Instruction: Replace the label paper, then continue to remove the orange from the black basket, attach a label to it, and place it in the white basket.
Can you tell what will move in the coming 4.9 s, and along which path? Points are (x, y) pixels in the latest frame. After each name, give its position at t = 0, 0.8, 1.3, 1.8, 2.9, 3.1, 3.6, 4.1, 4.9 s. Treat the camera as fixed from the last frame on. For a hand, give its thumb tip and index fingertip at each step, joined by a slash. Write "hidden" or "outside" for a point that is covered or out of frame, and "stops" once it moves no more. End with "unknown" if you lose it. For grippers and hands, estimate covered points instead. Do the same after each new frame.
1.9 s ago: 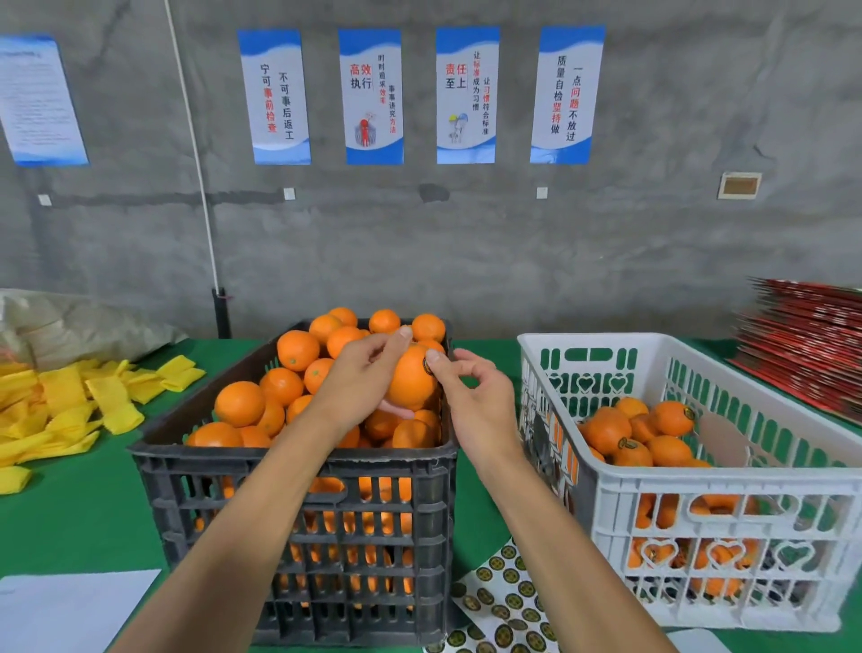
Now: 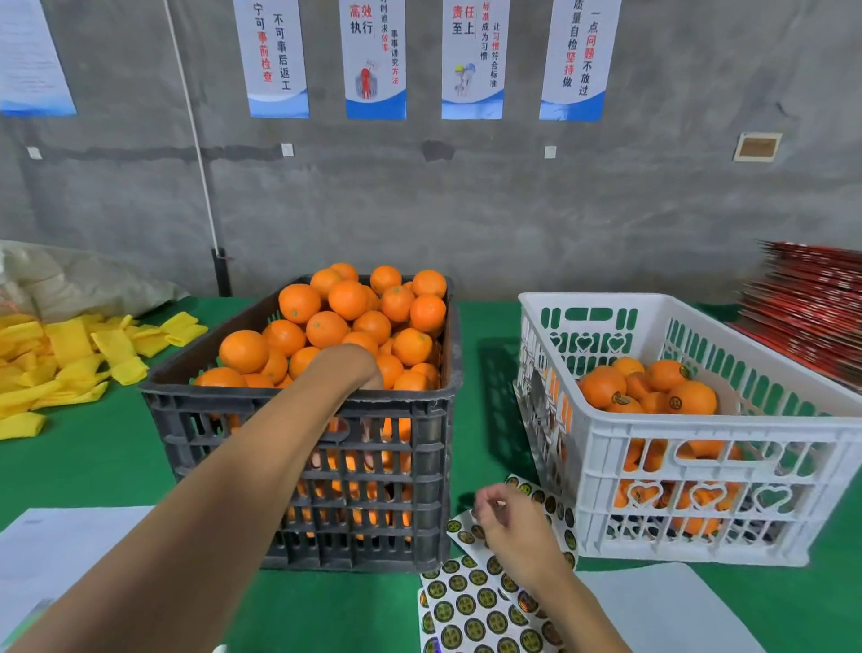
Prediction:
orange: hidden hidden (414, 308) (436, 312) hidden hidden hidden hidden hidden
sheet of round labels: (519, 539) (515, 535) (508, 530) (508, 530) (508, 530) (508, 530) (515, 530) (513, 530) (505, 519)
right hand: (476, 501)/(473, 502) (470, 531)/(467, 545) (496, 348)/(491, 354) (448, 300)/(447, 292) (497, 458)/(495, 448) (467, 515)/(487, 481) (453, 532)/(455, 514) (460, 523)/(453, 536) (490, 492)/(482, 507)

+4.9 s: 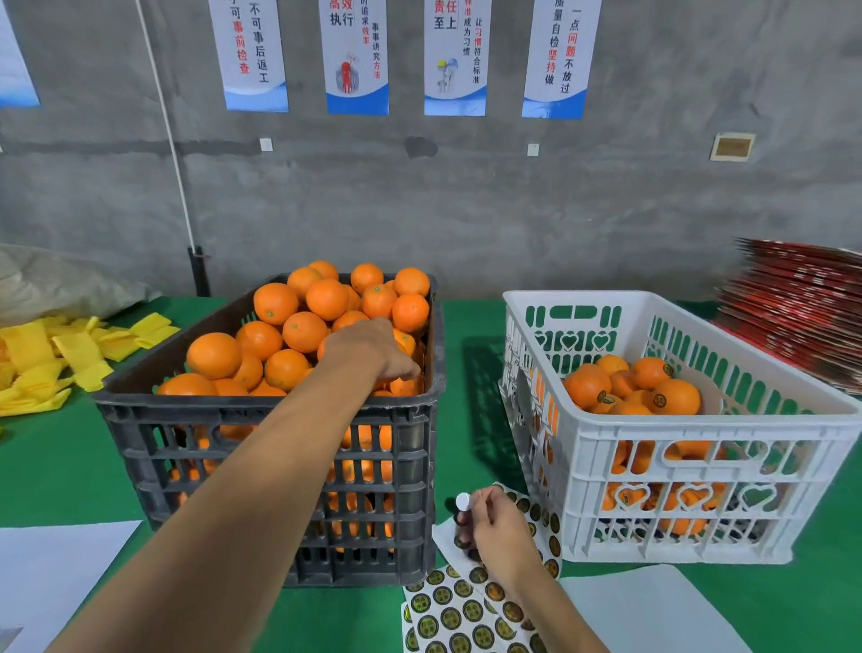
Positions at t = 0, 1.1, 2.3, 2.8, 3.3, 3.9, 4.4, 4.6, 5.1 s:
orange: (400, 345) (471, 295) (482, 383) (466, 374) (463, 373) (576, 311) hidden hidden hidden
orange: hidden hidden hidden (418, 306) (415, 320) (399, 337) (403, 353) stops
left hand: (413, 373)/(381, 344) (438, 322)/(454, 268) (403, 354)/(418, 353) (423, 322)/(420, 299) (409, 344)/(417, 302) (415, 365)/(391, 312) (421, 377)/(394, 342) (420, 378)/(396, 341) (424, 377)/(396, 333)
right hand: (476, 497)/(468, 513) (446, 301)/(471, 297) (471, 435)/(483, 410) (467, 366)/(478, 369) (459, 391)/(462, 363) (606, 277)/(557, 302) (485, 441)/(497, 435) (465, 502)/(474, 483) (453, 550)/(456, 525)

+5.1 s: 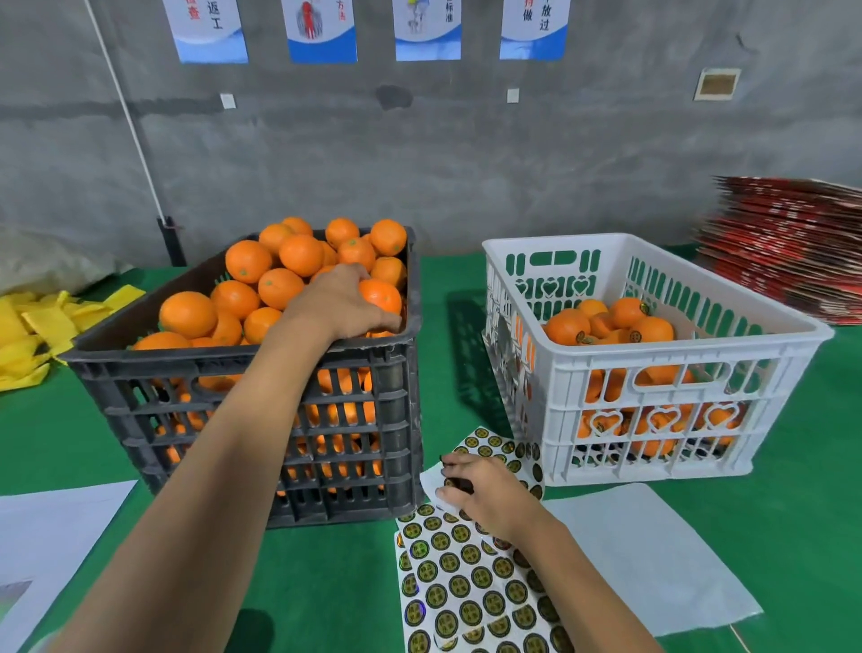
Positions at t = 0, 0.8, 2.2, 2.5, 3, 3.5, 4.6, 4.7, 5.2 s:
orange: (379, 299) (376, 299) (378, 300) (379, 300) (379, 301) (378, 300) (377, 301) (375, 299) (373, 268)
sheet of round labels: (482, 482) (484, 482) (483, 492) (485, 493) (487, 502) (480, 512) (477, 509) (471, 487) (471, 487)
left hand: (402, 323)/(372, 283) (402, 322)/(371, 283) (403, 322)/(372, 281) (402, 322)/(372, 280) (404, 323)/(373, 282) (403, 322)/(374, 283) (402, 321)/(368, 281) (403, 318)/(364, 277) (404, 288)/(373, 249)
right hand: (440, 485)/(443, 463) (446, 487)/(454, 466) (440, 473)/(446, 452) (443, 470)/(448, 458) (449, 462)/(451, 458) (456, 470)/(450, 468) (463, 448)/(468, 449) (474, 444)/(478, 440) (402, 245)/(407, 264)

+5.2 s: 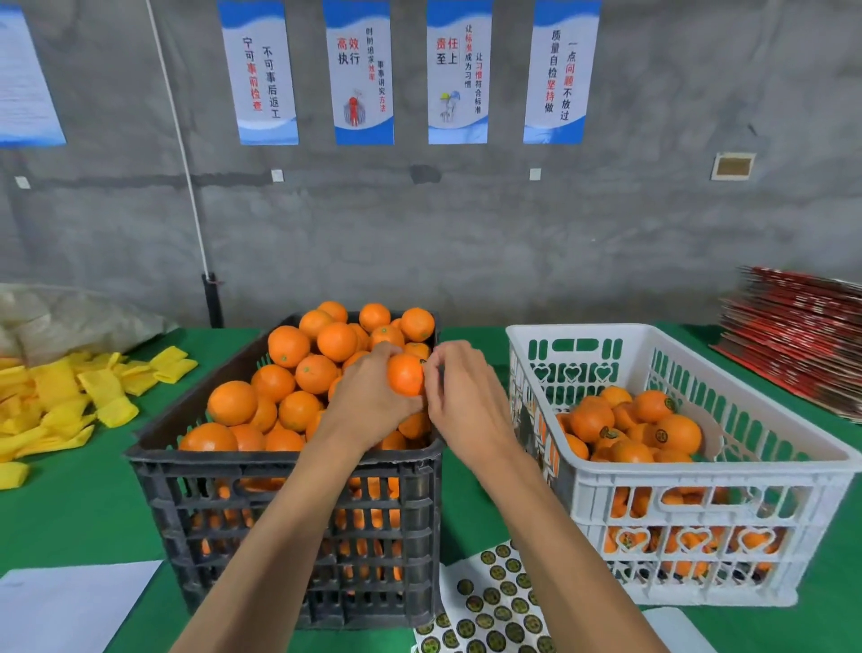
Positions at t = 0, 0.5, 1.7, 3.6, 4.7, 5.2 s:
orange: (405, 374) (482, 342) hidden hidden hidden hidden
sheet of round labels: (492, 595) (492, 595) (492, 595) (507, 603) (519, 594) (517, 599)
left hand: (433, 394)/(405, 353) (446, 395)/(470, 339) (424, 378)/(420, 387) (375, 458)/(355, 428) (415, 415)/(376, 375) (415, 413)/(377, 375)
right hand: (433, 357)/(436, 372) (451, 370)/(492, 356) (456, 430)/(461, 425) (450, 592)/(460, 563) (472, 564)/(477, 552) (473, 566)/(475, 570)

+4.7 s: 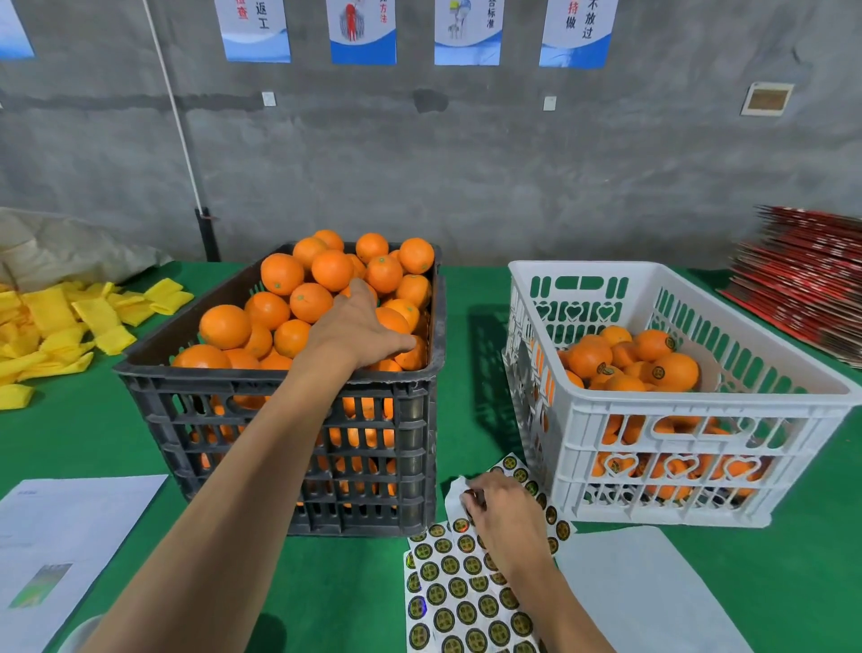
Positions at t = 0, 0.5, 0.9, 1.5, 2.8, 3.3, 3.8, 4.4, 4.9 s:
orange: (389, 326) (391, 324) (403, 309) (441, 295) (702, 377) stops
left hand: (412, 343)/(372, 302) (412, 341)/(374, 302) (425, 324)/(396, 282) (453, 315)/(445, 256) (382, 370)/(368, 324) unknown
right hand: (465, 485)/(470, 475) (465, 486)/(467, 491) (479, 391)/(480, 406) (447, 286)/(441, 297) (495, 443)/(484, 438) (460, 499)/(462, 487) (459, 500)/(463, 483) (458, 507)/(466, 486) (465, 508)/(467, 494)

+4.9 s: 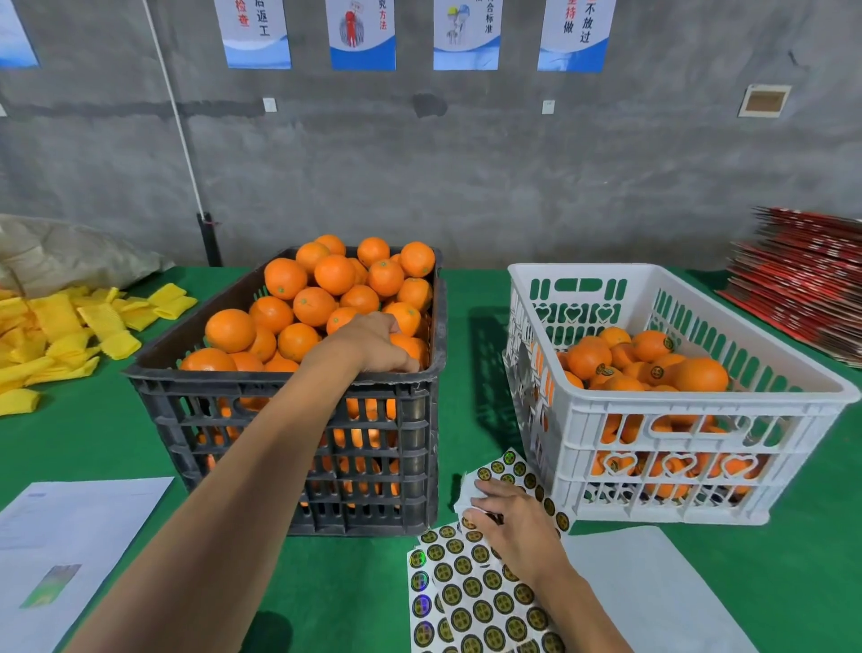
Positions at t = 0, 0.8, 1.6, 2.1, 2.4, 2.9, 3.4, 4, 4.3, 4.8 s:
orange: (403, 350) (405, 329) (433, 274) (635, 321) hidden hidden hidden hidden hidden hidden
sheet of round labels: (512, 505) (482, 505) (482, 505) (482, 505) (482, 505) (482, 505) (482, 505) (482, 505) (491, 527) (495, 520)
left hand: (416, 365)/(399, 336) (426, 344)/(399, 311) (435, 289)/(432, 244) (549, 317)/(558, 272) (448, 304)/(472, 289) (357, 335)/(366, 299) (354, 340)/(360, 311) (423, 354)/(406, 315) (421, 351)/(401, 318) (415, 347)/(393, 311)
right hand: (467, 507)/(469, 494) (487, 442)/(480, 450) (438, 284)/(453, 261) (633, 306)/(579, 305) (470, 286)/(466, 280) (379, 320)/(376, 310) (378, 313)/(381, 328) (483, 375)/(474, 366) (484, 489)/(485, 494) (476, 498)/(484, 486)

